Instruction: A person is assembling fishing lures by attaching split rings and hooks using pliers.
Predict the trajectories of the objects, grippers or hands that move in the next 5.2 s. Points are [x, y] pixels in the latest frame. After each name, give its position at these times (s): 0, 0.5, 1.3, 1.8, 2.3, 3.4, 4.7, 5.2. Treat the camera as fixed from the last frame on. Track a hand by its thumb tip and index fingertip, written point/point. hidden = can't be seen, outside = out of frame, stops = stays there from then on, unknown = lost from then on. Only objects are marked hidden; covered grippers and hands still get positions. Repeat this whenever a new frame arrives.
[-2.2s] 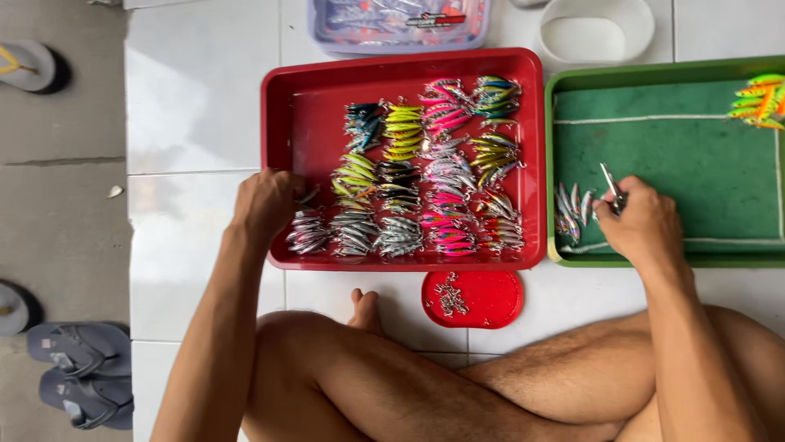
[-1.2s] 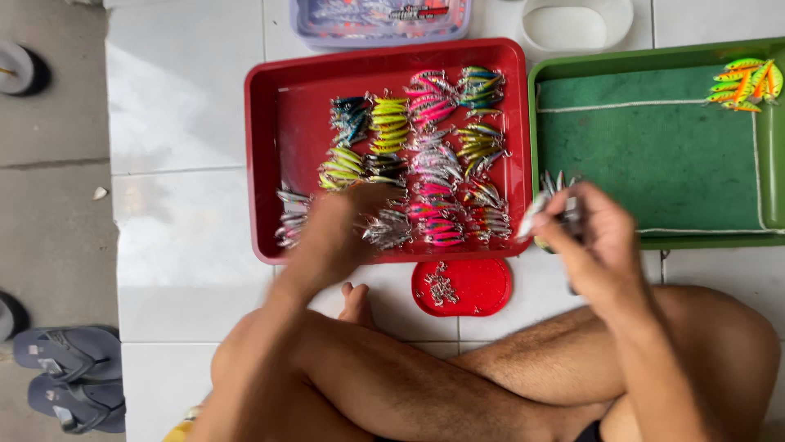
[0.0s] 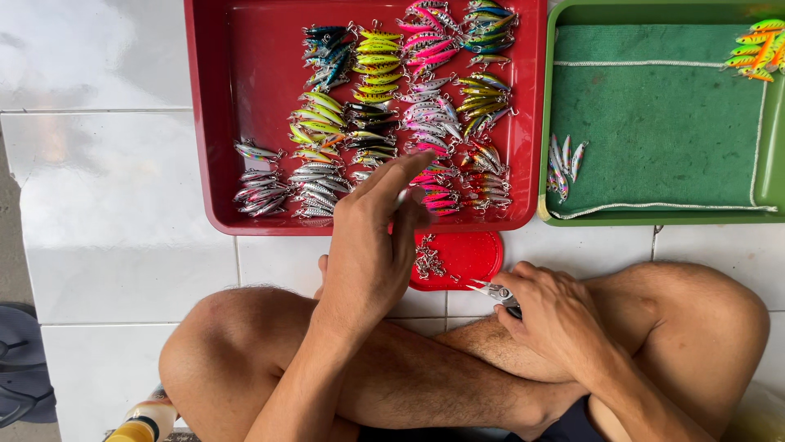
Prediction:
black-handled split ring pliers: [502, 295] [502, 295] [569, 366] [568, 344] [564, 326] [471, 280] [484, 275] [495, 273]
silver lure with rainbow stripes: [402, 200] [424, 231] [476, 370] [462, 357] [470, 360] [398, 250] [419, 254] hidden
small treble hook with ring: hidden [459, 275] [543, 398] [539, 351] [532, 313] hidden hidden hidden
left hand: [418, 195]/[431, 163] [439, 237]/[455, 231] [544, 409]/[571, 407] [534, 365]/[545, 355] [530, 327]/[528, 321] [444, 241]/[449, 240] [465, 251]/[465, 249] [465, 255]/[468, 251]
right hand: [500, 315]/[496, 292] [490, 310]/[483, 285] [548, 403]/[532, 360] [553, 349]/[556, 321] [569, 307]/[567, 306] [461, 290]/[466, 274] [469, 287]/[478, 271] [473, 283]/[472, 278]

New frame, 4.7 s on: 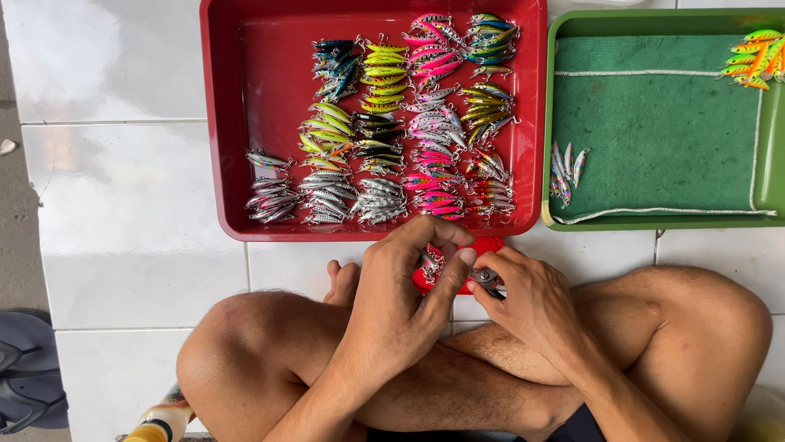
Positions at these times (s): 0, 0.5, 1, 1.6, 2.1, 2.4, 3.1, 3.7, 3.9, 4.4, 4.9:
black-handled split ring pliers: [487, 280] [498, 278] [491, 264] [484, 270] [519, 293] [546, 284] [516, 308] [520, 308] [518, 308] [526, 308] [525, 324]
silver lure with rainbow stripes: [426, 259] hidden hidden hidden hidden hidden [445, 253] [454, 256] [455, 258] [456, 263] [457, 269]
small treble hook with ring: hidden hidden hidden hidden hidden hidden [501, 257] [502, 263] [504, 260] [512, 267] [514, 279]
left hand: [470, 256]/[470, 254] [469, 260]/[472, 256] [472, 263]/[475, 258] [475, 263]/[479, 258] [481, 269]/[465, 288] [487, 255]/[479, 274] [495, 259]/[500, 255] [498, 259]/[506, 265] [500, 258]/[510, 262] [507, 267]/[515, 264] [513, 284]/[517, 281]
right hand: [473, 291]/[481, 276] [477, 288]/[475, 283] [485, 270]/[486, 257] [479, 271]/[483, 267] [532, 304]/[521, 296] [564, 297]/[548, 281] [527, 324]/[480, 324] [533, 319]/[486, 325] [530, 314]/[486, 323] [538, 318]/[490, 329] [537, 324]/[507, 360]

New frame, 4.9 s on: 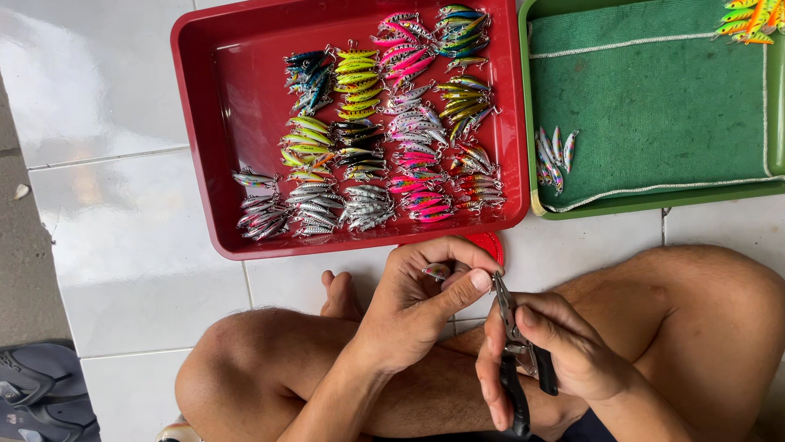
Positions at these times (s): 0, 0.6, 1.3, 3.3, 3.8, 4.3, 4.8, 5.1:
black-handled split ring pliers: [510, 322] [495, 305] [496, 306] [498, 279] [512, 319] [482, 285] [495, 306] [485, 294]
left hand: [491, 282]/[498, 278] [488, 274]/[495, 274] [488, 274]/[496, 275] [464, 279]/[455, 288] [461, 291]/[456, 302] [450, 295]/[451, 295] [448, 284]/[453, 283] [449, 269]/[447, 275]
right hand: [520, 321]/[495, 359] [508, 313]/[464, 335] [510, 312]/[469, 341] [497, 298]/[495, 306] [508, 308]/[503, 352] [490, 301]/[483, 318] [491, 292]/[492, 329] [491, 288]/[489, 327]

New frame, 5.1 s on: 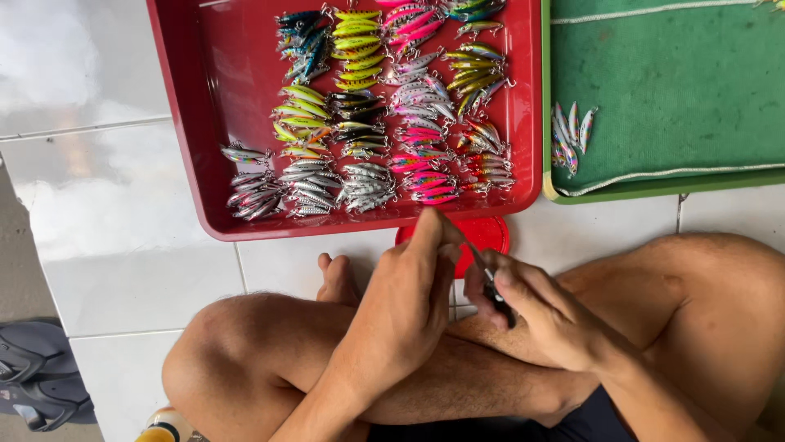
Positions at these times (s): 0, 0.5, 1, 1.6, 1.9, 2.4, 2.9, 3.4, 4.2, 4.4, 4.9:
black-handled split ring pliers: [491, 282] [498, 290] [501, 290] [493, 256] [477, 274] [463, 237] [466, 255] [519, 248] [526, 251] [521, 255] [517, 253]
silver lure with rainbow stripes: hidden [449, 255] [453, 254] [455, 249] [397, 221] [417, 230] [416, 229] [423, 236] [433, 240] stops
left hand: [454, 255]/[451, 263] [460, 261]/[464, 257] [461, 264]/[465, 256] [469, 259]/[465, 259] [408, 230]/[415, 225] [422, 239]/[425, 203] [424, 240]/[424, 201] [433, 247]/[425, 203] [443, 254]/[434, 221] [446, 256]/[429, 235] [448, 256]/[430, 245]
right hand: [498, 276]/[493, 317] [504, 290]/[486, 328] [508, 287]/[485, 329] [496, 278]/[495, 287] [474, 287]/[488, 282] [458, 251]/[475, 245] [461, 261]/[473, 254] [509, 260]/[523, 251] [512, 265]/[526, 252] [510, 270]/[524, 258] [505, 265]/[521, 254]

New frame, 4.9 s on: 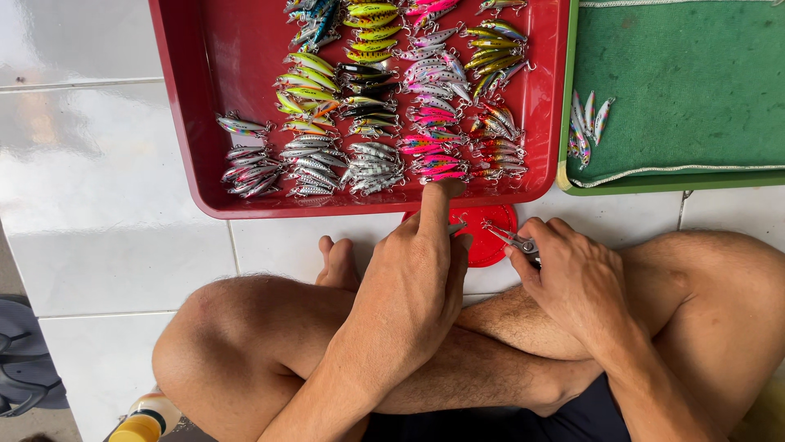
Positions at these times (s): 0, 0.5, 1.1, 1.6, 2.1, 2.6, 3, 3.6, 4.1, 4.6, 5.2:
black-handled split ring pliers: [524, 246] [538, 242] [542, 241] [573, 310] [579, 309] [580, 300] [580, 302] [573, 299] [601, 251] [591, 272] [539, 294]
silver lure with rainbow stripes: [455, 228] [454, 231] [468, 238] [468, 234] [483, 242] [509, 255] [511, 257] [506, 252] [487, 249] [490, 247] [478, 237]
small treble hook with ring: hidden hidden hidden [488, 224] [498, 229] hidden hidden hidden [504, 233] [511, 235] [498, 218]
small treble hook with ring: [486, 223] [497, 216] [511, 223] [523, 281] [545, 275] [562, 260] [570, 261] [557, 258] [601, 266] [611, 275] [608, 253]
left hand: [464, 245]/[447, 232] [462, 246]/[449, 226] [464, 254]/[477, 211] [500, 260]/[499, 225] [503, 273]/[510, 231] [520, 284]/[524, 232] [504, 272]/[523, 230] [494, 265]/[517, 230] [530, 277]/[507, 228] [536, 279]/[520, 227] [525, 267]/[503, 206]
right hand: [512, 257]/[528, 247] [526, 257]/[543, 245] [531, 255]/[546, 240] [562, 324]/[563, 295] [565, 326]/[569, 296] [564, 313]/[572, 287] [564, 310]/[574, 286] [546, 333]/[567, 284] [597, 273]/[557, 247] [553, 277]/[559, 262] [563, 309]/[507, 320]

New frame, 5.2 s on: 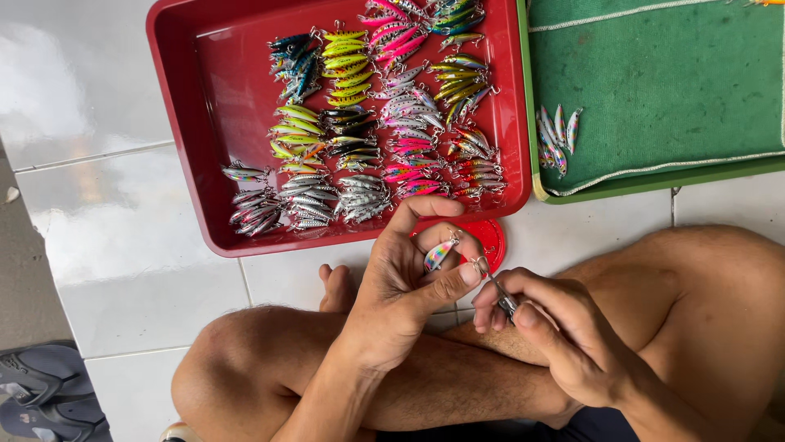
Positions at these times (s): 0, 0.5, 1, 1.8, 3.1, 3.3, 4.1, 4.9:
black-handled split ring pliers: [507, 302] [507, 313] [494, 290] [493, 290] [491, 268] [489, 268] [487, 253] [493, 269]
silver lure with rainbow stripes: [439, 254] [445, 258] [441, 254] [446, 256] [461, 230] [461, 231] [466, 228] [470, 233]
small treble hook with ring: [455, 236] [463, 242] [459, 236] [458, 235] hidden hidden [469, 204] [476, 210]
left hand: [481, 278]/[462, 224] [487, 286]/[467, 227] [480, 268]/[447, 232] [483, 267]/[450, 233] [472, 256]/[480, 244] [473, 256]/[481, 244] [468, 255]/[473, 251] [476, 257]/[485, 256]
right hand: [522, 314]/[484, 329] [522, 314]/[485, 347] [507, 294]/[474, 323] [511, 293]/[481, 326] [496, 267]/[476, 294] [495, 268]/[479, 296] [489, 267]/[482, 275] [501, 274]/[488, 295]

